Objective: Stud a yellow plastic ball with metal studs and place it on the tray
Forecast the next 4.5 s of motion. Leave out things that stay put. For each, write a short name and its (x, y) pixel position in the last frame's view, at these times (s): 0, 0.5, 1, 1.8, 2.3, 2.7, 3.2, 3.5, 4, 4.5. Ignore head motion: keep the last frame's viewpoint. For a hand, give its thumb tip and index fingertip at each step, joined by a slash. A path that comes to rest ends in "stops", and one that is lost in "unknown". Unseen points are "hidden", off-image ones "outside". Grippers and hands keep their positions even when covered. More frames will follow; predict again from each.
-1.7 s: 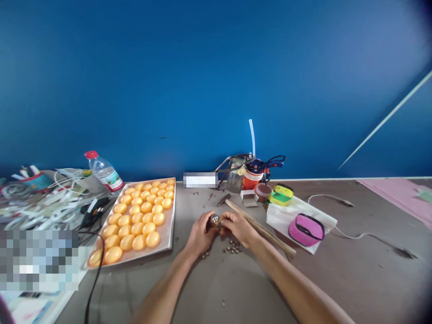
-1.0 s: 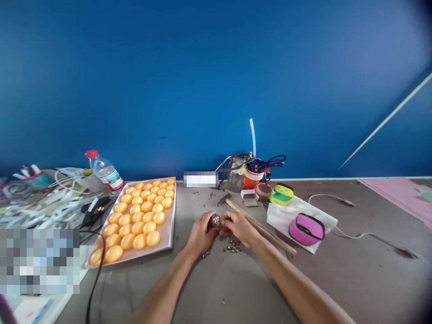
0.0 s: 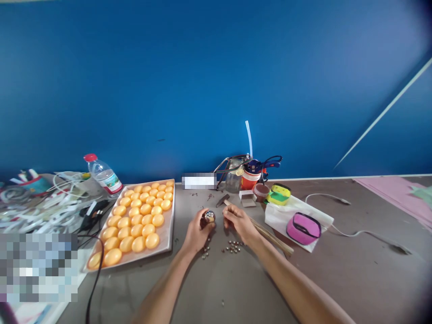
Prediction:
metal-studded ball: (209, 217) (203, 214) (204, 213) (197, 211) (193, 211) (196, 209) (201, 212) (201, 213) (202, 213) (205, 214)
wooden-handled hammer: (252, 223) (252, 223) (252, 223) (252, 223) (252, 223) (234, 209) (230, 203) (218, 211) (219, 210) (220, 208)
left hand: (213, 224)/(209, 212) (208, 218)/(205, 206) (207, 215)/(207, 210) (194, 208)/(195, 205) (186, 204)/(193, 206) (201, 212)/(196, 204) (206, 214)/(202, 206) (208, 215)/(202, 207) (208, 216)/(203, 208) (211, 220)/(207, 209)
right hand: (223, 212)/(225, 215) (224, 213)/(226, 216) (223, 216)/(224, 219) (223, 216)/(224, 219) (233, 209)/(231, 210) (241, 212)/(239, 212) (236, 206)/(234, 210) (227, 211)/(228, 220) stops

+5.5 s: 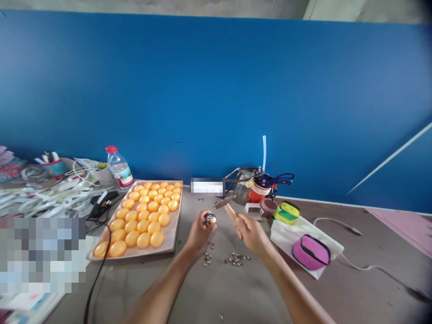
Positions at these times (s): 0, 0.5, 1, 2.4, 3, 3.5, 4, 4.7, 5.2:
wooden-handled hammer: (232, 214) (226, 222) (232, 214) (236, 215) (235, 221) (232, 218) stops
right hand: (236, 220)/(237, 230) (233, 223)/(236, 233) (236, 221)/(236, 231) (242, 219)/(240, 226) (241, 224)/(238, 225) (236, 228)/(230, 222) (240, 252)/(233, 254) (229, 225)/(229, 226) (231, 226)/(231, 223)

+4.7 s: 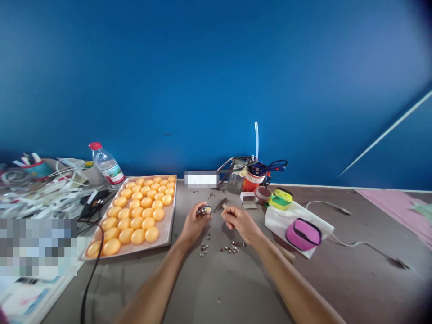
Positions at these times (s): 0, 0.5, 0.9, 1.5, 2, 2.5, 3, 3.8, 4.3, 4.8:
metal-studded ball: (205, 212) (207, 213) (208, 214) (209, 215) (210, 214) (213, 216) (214, 217) (215, 219) (209, 213) (209, 213)
left hand: (211, 214)/(206, 204) (211, 218)/(209, 207) (211, 219)/(210, 207) (212, 221)/(211, 208) (212, 222)/(209, 205) (213, 224)/(214, 210) (213, 225)/(216, 211) (214, 227)/(218, 215) (211, 220)/(209, 206) (212, 218)/(210, 206)

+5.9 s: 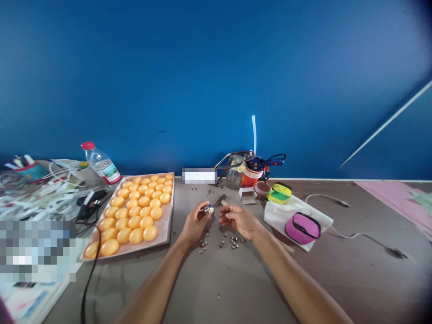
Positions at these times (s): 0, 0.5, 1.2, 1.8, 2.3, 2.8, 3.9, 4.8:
right hand: (223, 217)/(222, 211) (222, 217)/(222, 213) (223, 219)/(222, 218) (222, 214)/(222, 211) (220, 214)/(219, 215) (219, 216)/(219, 217) (220, 214)/(222, 214) (235, 212)/(233, 209)

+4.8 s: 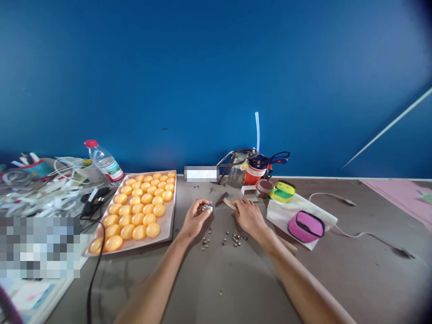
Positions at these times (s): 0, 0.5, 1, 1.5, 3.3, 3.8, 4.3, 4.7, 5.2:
wooden-handled hammer: (232, 205) (233, 205) (228, 200) (226, 201) (235, 204) (234, 204) (252, 218) stops
left hand: (211, 209)/(208, 204) (206, 205)/(205, 201) (212, 209)/(207, 200) (212, 210)/(208, 200) (208, 205)/(207, 202) (209, 206)/(208, 201) (214, 211)/(209, 202) (215, 215)/(212, 204) (216, 217)/(215, 206)
right hand: (237, 210)/(235, 207) (240, 209)/(236, 206) (235, 205)/(236, 213) (232, 209)/(233, 216) (247, 217)/(240, 218) (248, 217)/(242, 219) (229, 211)/(229, 212) (223, 211)/(222, 209) (220, 213)/(218, 214)

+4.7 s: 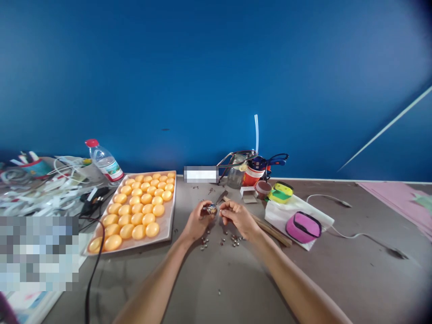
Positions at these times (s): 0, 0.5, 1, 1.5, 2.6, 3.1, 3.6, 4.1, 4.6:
metal-studded ball: (211, 209) (212, 210) (212, 212) (214, 212) (214, 213) (209, 208) (208, 208) (202, 205) (202, 205)
left hand: (214, 215)/(211, 204) (215, 217)/(214, 206) (216, 218)/(214, 207) (215, 218)/(215, 208) (215, 219)/(216, 209) (214, 213)/(211, 203) (212, 211)/(210, 204) (205, 206)/(202, 202) (206, 205)/(204, 200)
right hand: (222, 211)/(221, 209) (219, 213)/(217, 214) (218, 213)/(219, 215) (218, 214)/(219, 215) (219, 216)/(221, 215) (224, 209)/(227, 209) (224, 209)/(225, 209) (231, 206)/(231, 206) (229, 207)/(229, 208)

